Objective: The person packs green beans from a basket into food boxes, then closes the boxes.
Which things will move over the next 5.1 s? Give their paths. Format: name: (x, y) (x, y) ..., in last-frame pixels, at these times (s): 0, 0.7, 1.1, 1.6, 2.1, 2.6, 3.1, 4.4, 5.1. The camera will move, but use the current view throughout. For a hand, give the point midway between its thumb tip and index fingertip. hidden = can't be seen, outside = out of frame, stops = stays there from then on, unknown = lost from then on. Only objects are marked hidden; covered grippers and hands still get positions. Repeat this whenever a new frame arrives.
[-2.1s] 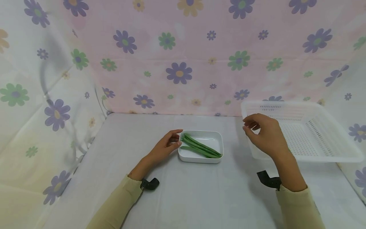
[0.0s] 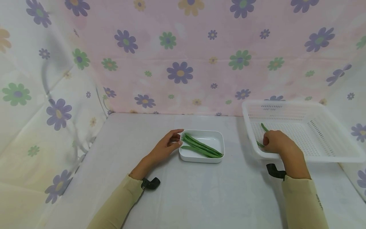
green bean: (265, 147) (266, 145) (266, 141) (267, 134) (267, 129) (257, 125) (243, 124) (203, 139) (200, 142)
right hand: (261, 149) (262, 147) (262, 144) (265, 139) (266, 133) (258, 130) (244, 129) (202, 142) (200, 147)

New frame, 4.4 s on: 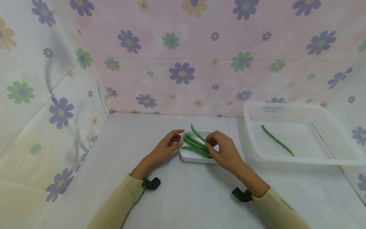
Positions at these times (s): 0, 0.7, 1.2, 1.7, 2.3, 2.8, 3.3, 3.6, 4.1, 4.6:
right hand: (202, 143) (201, 148) (202, 149) (209, 142) (234, 127) (250, 124) (264, 124) (270, 127) (277, 135) (273, 141)

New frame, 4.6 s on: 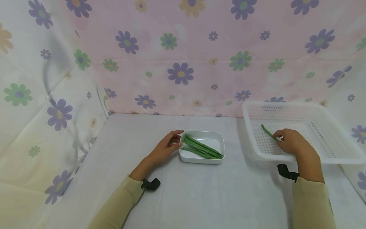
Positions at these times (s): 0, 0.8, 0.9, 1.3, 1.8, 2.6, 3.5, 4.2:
green bean: (277, 140) (274, 140) (274, 138) (274, 134) (273, 129) (266, 124) (230, 127) (207, 137)
right hand: (272, 140) (271, 144) (270, 144) (270, 137) (271, 129) (267, 125) (232, 130) (209, 138)

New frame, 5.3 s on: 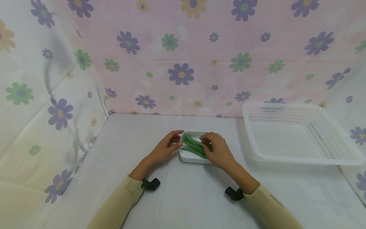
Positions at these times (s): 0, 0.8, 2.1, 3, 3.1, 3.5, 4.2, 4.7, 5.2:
left hand: (178, 138) (179, 138) (178, 138) (173, 125) (173, 123) (175, 116) (178, 115) stops
right hand: (198, 143) (197, 145) (203, 138) (218, 123) (219, 122) (222, 120) stops

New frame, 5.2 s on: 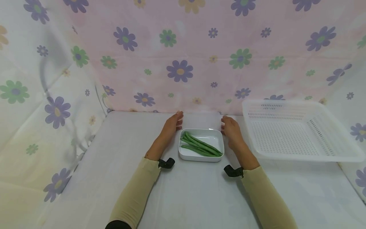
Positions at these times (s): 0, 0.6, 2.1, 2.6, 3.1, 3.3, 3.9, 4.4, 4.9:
clear plastic lid: (202, 120) (202, 116) (203, 117) (203, 120) (203, 119) (204, 119) (203, 124) (203, 133) (201, 141)
left hand: (178, 112) (178, 109) (176, 116) (176, 119) (176, 119) (176, 119) (175, 120) (175, 129) (175, 134)
right hand: (221, 117) (222, 112) (223, 117) (223, 119) (223, 119) (224, 119) (224, 122) (223, 130) (220, 137)

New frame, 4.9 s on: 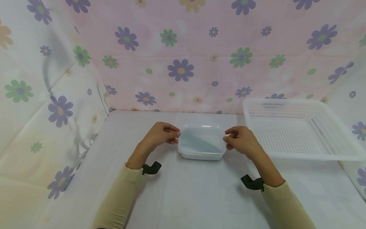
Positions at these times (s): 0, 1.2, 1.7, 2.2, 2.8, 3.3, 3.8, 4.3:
left hand: (176, 133) (177, 136) (179, 132) (187, 138) (188, 139) (196, 134) stops
right hand: (221, 136) (220, 138) (219, 135) (208, 140) (208, 141) (203, 135) stops

